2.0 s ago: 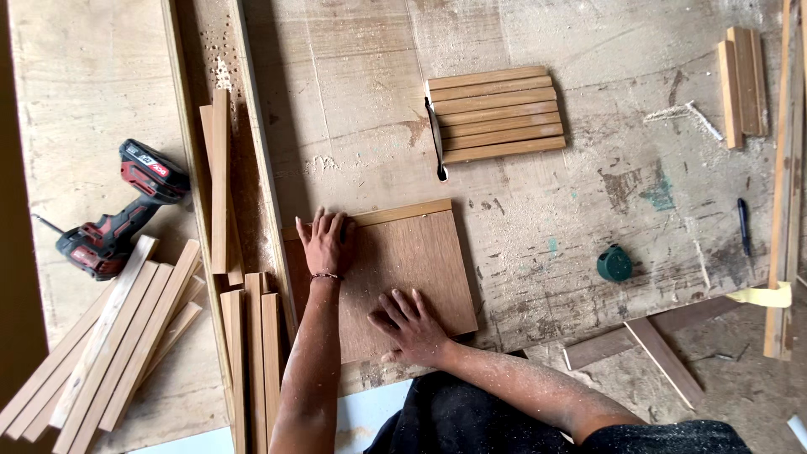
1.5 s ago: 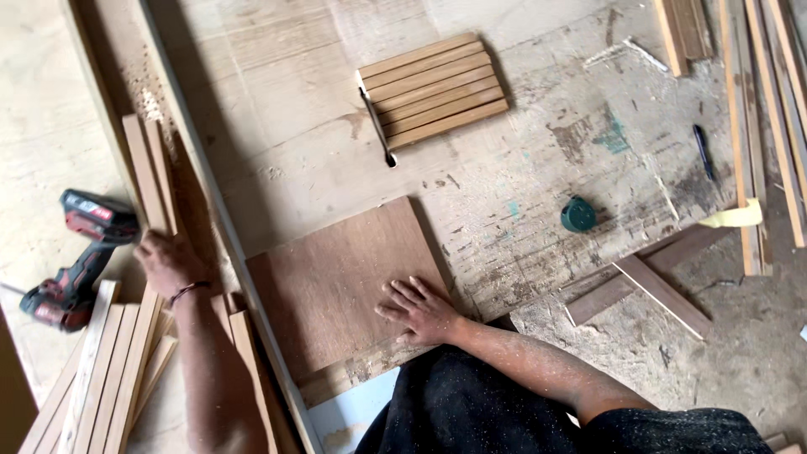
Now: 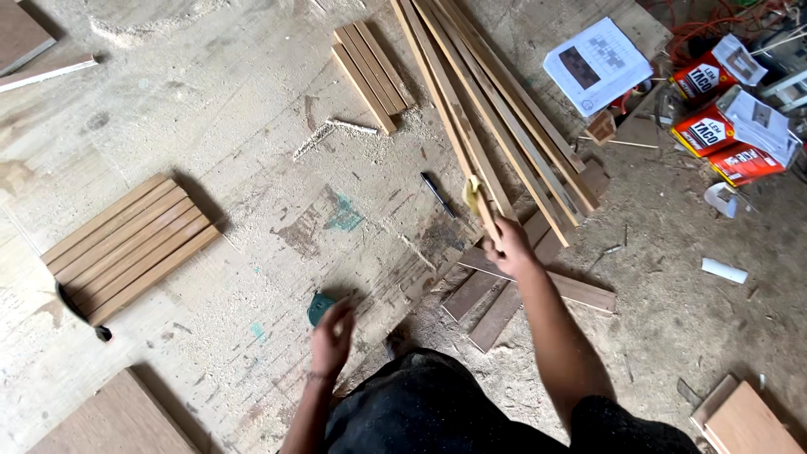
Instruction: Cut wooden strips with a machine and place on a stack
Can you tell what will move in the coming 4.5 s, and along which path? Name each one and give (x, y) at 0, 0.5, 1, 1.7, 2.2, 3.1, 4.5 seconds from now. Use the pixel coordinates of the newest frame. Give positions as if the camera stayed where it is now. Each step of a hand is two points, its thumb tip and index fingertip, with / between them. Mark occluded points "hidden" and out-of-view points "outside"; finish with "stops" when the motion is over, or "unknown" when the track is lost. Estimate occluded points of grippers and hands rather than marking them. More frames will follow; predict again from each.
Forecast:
plywood push board: (113, 422) (113, 422) (113, 422) (113, 422) (113, 422) (113, 422) outside
long wooden strip: (441, 113) (423, 108) (453, 114) (405, 139) (370, 154) (106, 420) (38, 399)
yellow tape scrap: (472, 192) (432, 206) (476, 310) stops
left hand: (349, 315)/(349, 299) (430, 201)/(423, 185) (462, 288)/(461, 278) (411, 230)/(419, 222) (364, 266)/(383, 276) outside (31, 445)/(20, 436)
right hand: (494, 212)/(485, 224) (447, 228)/(445, 216) (476, 187)/(449, 185) (419, 208)/(405, 213) (368, 240)/(376, 251) (304, 220)/(286, 228) outside

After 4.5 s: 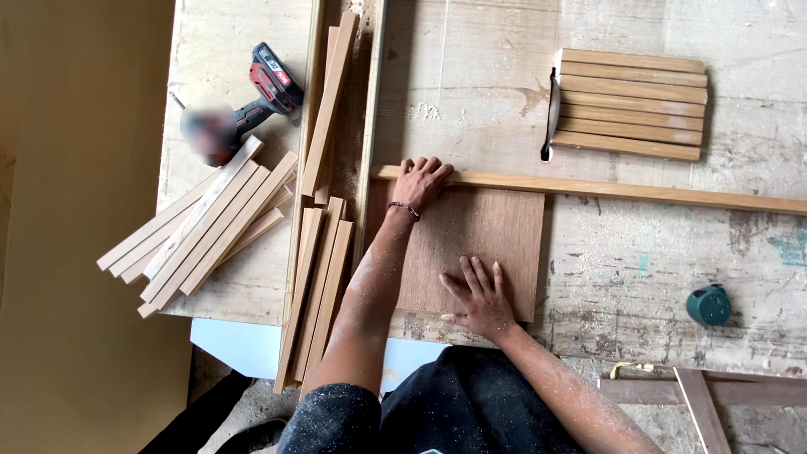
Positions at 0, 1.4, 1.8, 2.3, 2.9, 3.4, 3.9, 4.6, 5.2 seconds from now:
plywood push board: (454, 250) (451, 214) (450, 208) (452, 204) (453, 197) (452, 223) (456, 260) stops
long wooden strip: (599, 190) (588, 160) (585, 156) (587, 151) (591, 147) (713, 152) stops
short wooden strip: hidden hidden hidden hidden hidden (456, 157) (446, 126) (372, 80) (338, 95)
left hand: (448, 183)/(449, 170) (440, 141)/(439, 142) (440, 134)/(440, 135) (439, 129)/(438, 130) (440, 122)/(439, 125) (435, 146)/(435, 149) (430, 157)/(431, 140) (404, 91)/(379, 68) (344, 119)/(352, 90)
right hand: (443, 321)/(442, 278) (444, 284)/(444, 241) (447, 280)/(445, 236) (448, 275)/(444, 229) (451, 269)/(445, 224) (443, 292)/(444, 247) (443, 328)/(444, 282) (446, 325)/(448, 277) (440, 327)/(451, 277)

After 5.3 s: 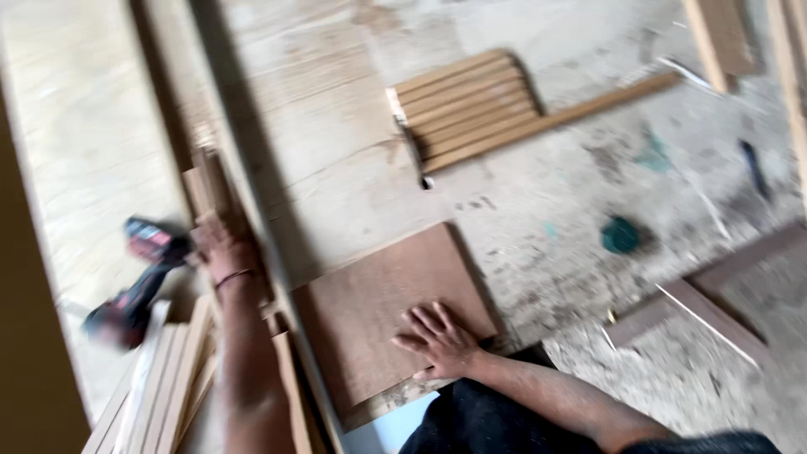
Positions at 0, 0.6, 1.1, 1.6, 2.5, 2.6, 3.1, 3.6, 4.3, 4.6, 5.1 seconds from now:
plywood push board: (391, 313) (391, 313) (391, 313) (391, 313) (392, 312) (391, 312) (389, 308) (377, 291) (370, 275) (371, 274) (369, 266)
long wooden strip: (552, 121) (552, 121) (583, 126) (585, 210) (453, 220) (437, 215) (425, 216) (411, 207) (403, 192) (403, 189) (403, 182)
left hand: (234, 233)/(219, 212) (438, 346)/(425, 336) (523, 332)/(523, 321) (460, 277)/(455, 261) (357, 265)/(355, 253) (349, 262)/(342, 248) (346, 256)/(339, 239) (333, 237)/(332, 234) (323, 221)/(324, 218) (321, 219)/(322, 215) (318, 213)/(319, 210)
right hand: (412, 382)/(396, 333) (612, 137)/(609, 127) (647, 105)/(639, 105) (640, 187)/(627, 172) (407, 383)/(386, 346) (405, 382)/(381, 347) (399, 385)/(379, 347) (398, 361)/(370, 332) (387, 345)/(361, 312) (384, 343)/(358, 310) (381, 337)/(356, 303)

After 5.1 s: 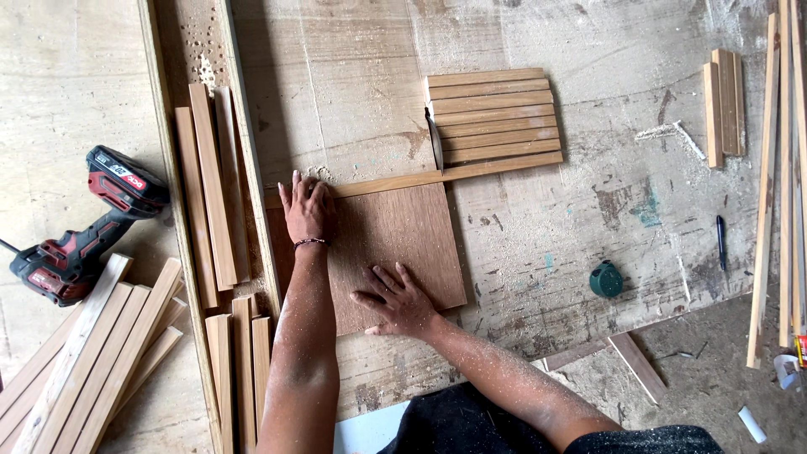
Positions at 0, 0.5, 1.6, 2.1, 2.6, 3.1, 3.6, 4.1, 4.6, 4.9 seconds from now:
plywood push board: (368, 259) (368, 253) (383, 268) stops
long wooden strip: (419, 178) (506, 163) stops
short wooden strip: hidden (356, 183) (222, 180) (221, 185) hidden hidden hidden hidden hidden hidden
long wooden strip: (764, 189) (764, 189) (764, 189) (764, 189) (764, 210) (785, 193) (763, 187) (723, 228) (590, 293) (516, 256)
left hand: (325, 190)/(326, 187) (324, 185)/(325, 182) (247, 233)/(218, 214) (251, 203)/(216, 200) unknown
right hand: (369, 336)/(352, 296) (371, 329)/(354, 291) (382, 373)/(366, 334) (451, 371)/(441, 338) (735, 332)/(764, 330) outside outside (765, 235)/(749, 227) (641, 261)/(635, 260) (582, 240)/(565, 244)

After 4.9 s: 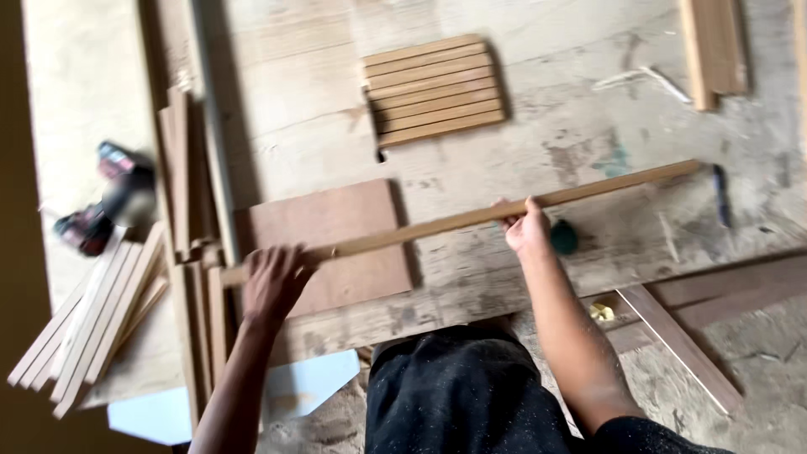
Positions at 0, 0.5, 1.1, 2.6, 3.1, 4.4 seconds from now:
plywood push board: (322, 246) (322, 246) (330, 252) (315, 227) (316, 223) (328, 253)
long wooden strip: (464, 219) (434, 168) (422, 161) (421, 142) (424, 138) (512, 116)
left hand: (314, 267)/(295, 250) (306, 191)/(306, 181) (299, 197)/(298, 192) (291, 167)/(293, 167) (291, 162)/(293, 165) (301, 202)/(297, 190)
right hand: (528, 197)/(515, 204) (348, 307)/(339, 289) (336, 319)/(316, 284) (307, 293)/(290, 254) (306, 288)/(292, 251) (316, 322)/(302, 285)

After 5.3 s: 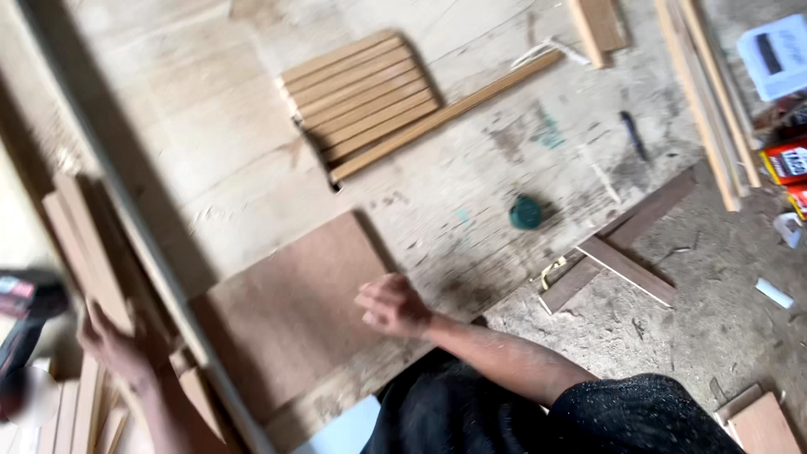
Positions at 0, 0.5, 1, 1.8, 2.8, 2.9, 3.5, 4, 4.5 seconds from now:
plywood push board: (296, 313) (296, 313) (296, 313) (296, 313) (311, 316) (314, 310) (310, 306) (305, 306) (295, 296)
long wooden strip: (445, 115) (440, 121) (512, 148) (435, 228) (339, 226) (338, 221) (326, 215) (325, 214) (318, 206)
left hand: (143, 302)/(103, 300) (422, 350)/(413, 335) (407, 254)/(407, 240) (304, 313)/(300, 296) (271, 266)/(262, 259) (270, 262)/(261, 255) (268, 257)/(257, 249) (258, 257)/(253, 255) (250, 247)/(250, 239)
right hand: (369, 309)/(359, 293) (500, 106)/(494, 74) (563, 130)/(553, 116) (468, 224)/(455, 205) (320, 374)/(291, 355) (322, 373)/(295, 352) (321, 372)/(295, 348) (329, 400)/(290, 364) (312, 373)/(276, 347)

